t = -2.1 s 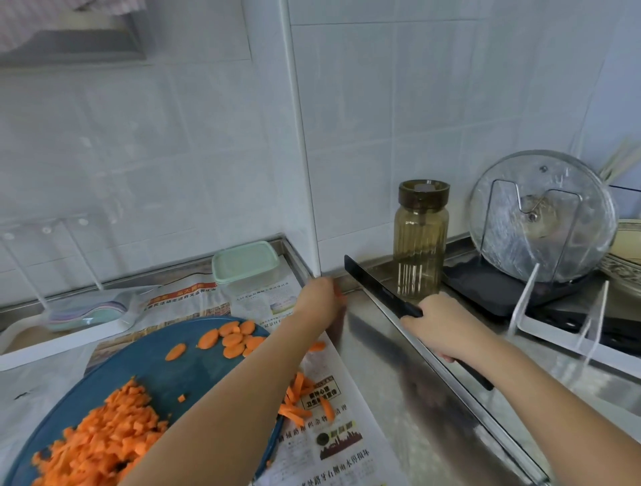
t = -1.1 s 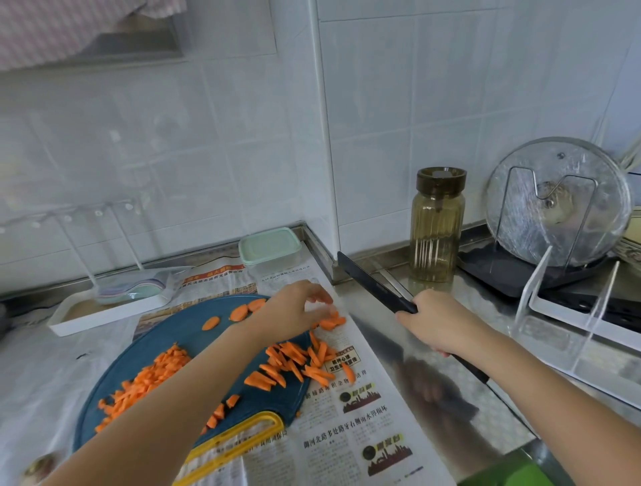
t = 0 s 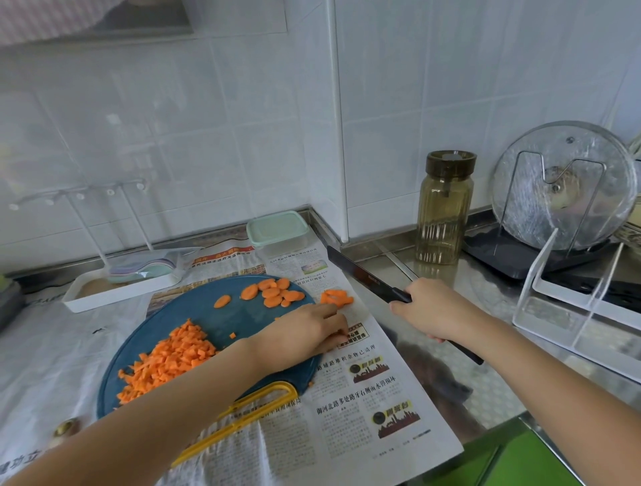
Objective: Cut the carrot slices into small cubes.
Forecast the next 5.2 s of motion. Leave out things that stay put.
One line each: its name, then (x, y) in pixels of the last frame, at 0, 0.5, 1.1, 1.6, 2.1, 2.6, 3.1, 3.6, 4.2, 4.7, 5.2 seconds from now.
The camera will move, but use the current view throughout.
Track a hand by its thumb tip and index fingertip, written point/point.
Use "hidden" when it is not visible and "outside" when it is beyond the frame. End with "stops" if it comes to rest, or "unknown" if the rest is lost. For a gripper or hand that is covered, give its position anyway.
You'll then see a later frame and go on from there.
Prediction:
black kitchen knife: (395, 296) (383, 293) (389, 292) (389, 290) (392, 290) (390, 287) (399, 286) (397, 283) (388, 284) (395, 287) (355, 337)
bunch of carrot sticks: (308, 339) (294, 340) (283, 341) stops
small handful of carrot slices: (337, 298) (337, 298) (337, 298) (337, 298) (337, 298) (337, 298) (340, 300) (327, 288) hidden hidden (293, 298)
left hand: (347, 337)/(342, 334) (319, 317)/(313, 321) (336, 337)/(341, 329) (311, 319)/(305, 324) (335, 321)/(332, 318) (309, 294)/(307, 293) (344, 311)/(341, 299) (332, 295)/(325, 289) (307, 289)/(312, 295) (327, 317)/(329, 314) (281, 310)/(285, 312)
right hand: (393, 301)/(409, 314) (381, 299)/(395, 313) (386, 299)/(400, 313) (385, 298)/(398, 311) (389, 298)/(408, 311) (385, 295)/(397, 309) (393, 291)/(400, 303) (391, 290)/(401, 302) (382, 290)/(390, 302) (389, 294)/(396, 306) (345, 346)/(362, 371)

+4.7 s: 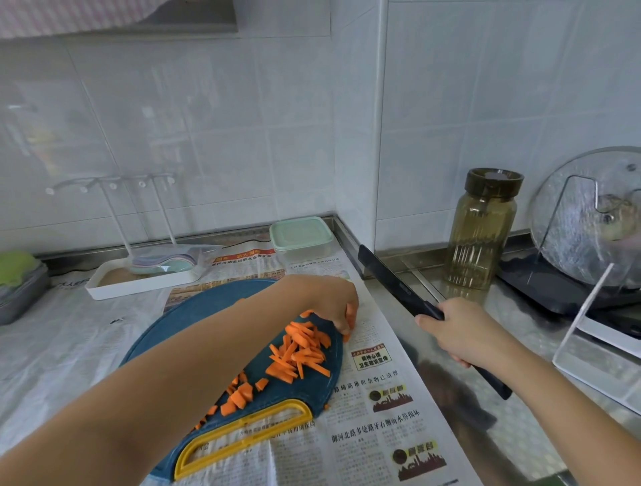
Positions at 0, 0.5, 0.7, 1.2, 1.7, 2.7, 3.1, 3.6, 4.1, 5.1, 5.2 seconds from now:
black kitchen knife: (425, 310) (379, 360) (365, 370) (353, 383) (346, 388) (320, 388) (332, 375) (328, 395) (328, 395) (337, 387) (337, 389)
bunch of carrot sticks: (301, 352) (301, 352) (301, 352) (315, 358) (305, 352) stops
left hand: (348, 333)/(349, 330) (301, 321)/(305, 323) (308, 356)/(318, 309) (334, 386)/(340, 338) (318, 374)/(325, 345) (315, 367)/(308, 326) (309, 361)/(305, 326) (303, 357)/(300, 331) (299, 365)/(306, 349) (306, 353)/(299, 332) (306, 354)/(303, 343)
right hand: (418, 317)/(424, 330) (368, 369)/(385, 399) (354, 376)/(368, 411) (341, 386)/(340, 425) (335, 390)/(338, 424) (306, 378)/(318, 407) (327, 367)/(338, 418) (324, 381)/(333, 442) (321, 380)/(335, 431) (328, 387)/(345, 414) (326, 385)/(343, 412)

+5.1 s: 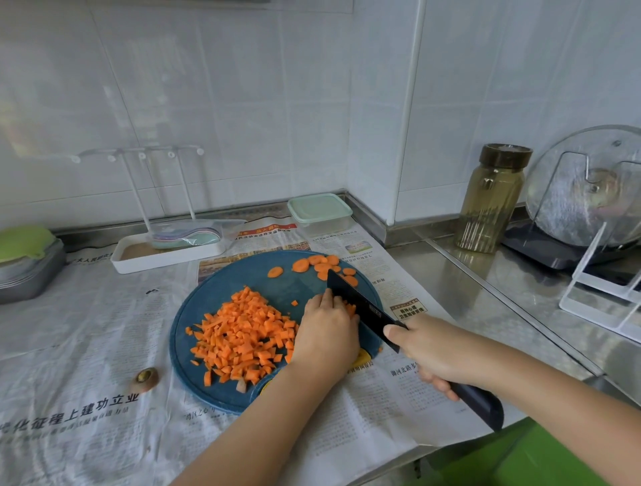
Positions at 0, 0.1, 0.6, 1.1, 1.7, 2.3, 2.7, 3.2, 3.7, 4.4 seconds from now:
black kitchen knife: (393, 330) (392, 331) (380, 324) (380, 325) (383, 329) (372, 331) (359, 319) (378, 306) (376, 329) (371, 329)
bunch of carrot sticks: (350, 310) (349, 309) (346, 313) (341, 313) (342, 314) (342, 314) (341, 315) (342, 311) (336, 316) (334, 316)
left hand: (355, 306)/(341, 291) (355, 307)/(346, 300) (354, 313)/(348, 300) (347, 315)/(321, 285) (345, 316)/(320, 288) (344, 315)/(323, 288) (341, 316)/(323, 288) (354, 325)/(320, 284) (340, 322)/(308, 292) (340, 322)/(311, 292)
right hand: (386, 329)/(400, 352) (384, 327)/(398, 351) (368, 312)/(387, 345) (369, 312)/(388, 350) (371, 318)/(392, 347) (361, 331)/(384, 365) (351, 315)/(368, 343) (364, 289)/(385, 326) (362, 312)/(385, 350) (352, 316)/(381, 349)

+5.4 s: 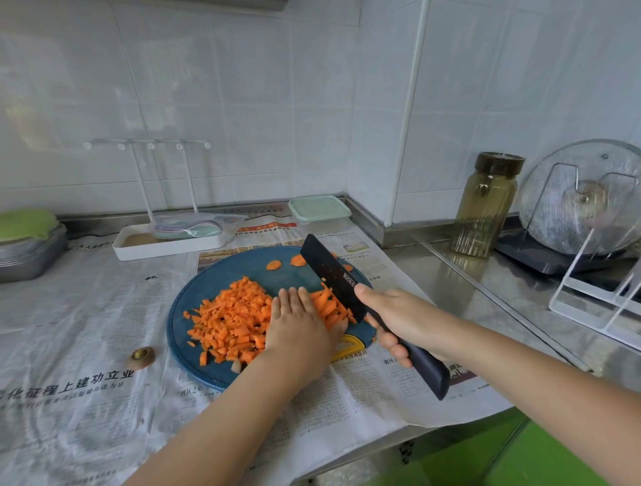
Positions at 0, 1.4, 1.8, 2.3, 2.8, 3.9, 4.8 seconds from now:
black kitchen knife: (363, 304) (368, 316) (362, 318) (353, 312) (358, 300) (351, 318) (339, 310)
left hand: (339, 317)/(300, 282) (335, 315)/(304, 286) (335, 315)/(304, 286) (334, 316)/(305, 285) (336, 317)/(300, 283) (328, 315)/(299, 288) (325, 325)/(302, 284)
right hand: (351, 285)/(371, 323) (354, 303)/(378, 338) (347, 307)/(374, 347) (342, 302)/(359, 336) (343, 284)/(365, 321) (338, 305)/(366, 348) (332, 310)/(354, 342)

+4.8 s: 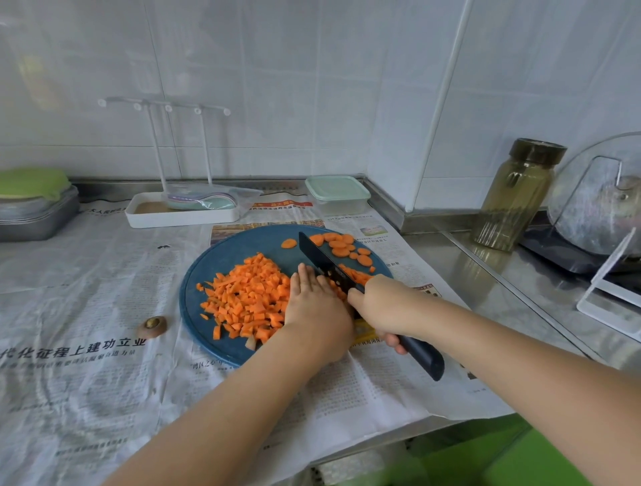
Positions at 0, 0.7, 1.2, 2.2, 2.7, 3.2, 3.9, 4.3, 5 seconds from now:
black kitchen knife: (359, 294) (372, 280) (376, 306) (357, 294) (368, 287) (388, 288) (368, 303) (357, 299) (380, 309)
left hand: (342, 308)/(319, 264) (351, 304)/(310, 264) (334, 310)/(326, 276) (331, 305)/(318, 276) (344, 285)/(319, 277) (343, 287)/(330, 276) (338, 286)/(330, 278) (336, 287)/(333, 279) (335, 286)/(319, 281)
right hand: (352, 293)/(373, 327) (354, 266)/(385, 303) (360, 293)/(392, 328) (347, 288)/(371, 324) (351, 277)/(373, 305) (370, 275)/(394, 309) (359, 297)/(382, 330) (352, 306)/(378, 335) (378, 309)/(390, 335)

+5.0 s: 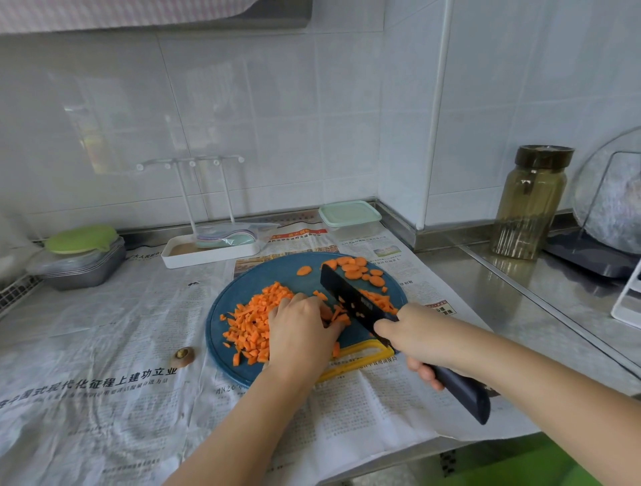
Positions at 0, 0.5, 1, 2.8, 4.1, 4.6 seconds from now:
black kitchen knife: (387, 329) (381, 332) (361, 325) (359, 323) (424, 289) (429, 296)
bunch of carrot sticks: (353, 310) (357, 306) (358, 303) (360, 302) (370, 307) (370, 307)
left hand: (344, 309)/(329, 305) (340, 308)/(328, 305) (337, 311)/(332, 312) (332, 316)/(335, 320) (324, 288)/(329, 287) (299, 286)/(302, 277)
right hand: (384, 329)/(399, 354) (372, 331)/(384, 363) (362, 328)/(374, 344) (354, 327)/(366, 341) (413, 289)/(440, 314) (422, 295)/(450, 316)

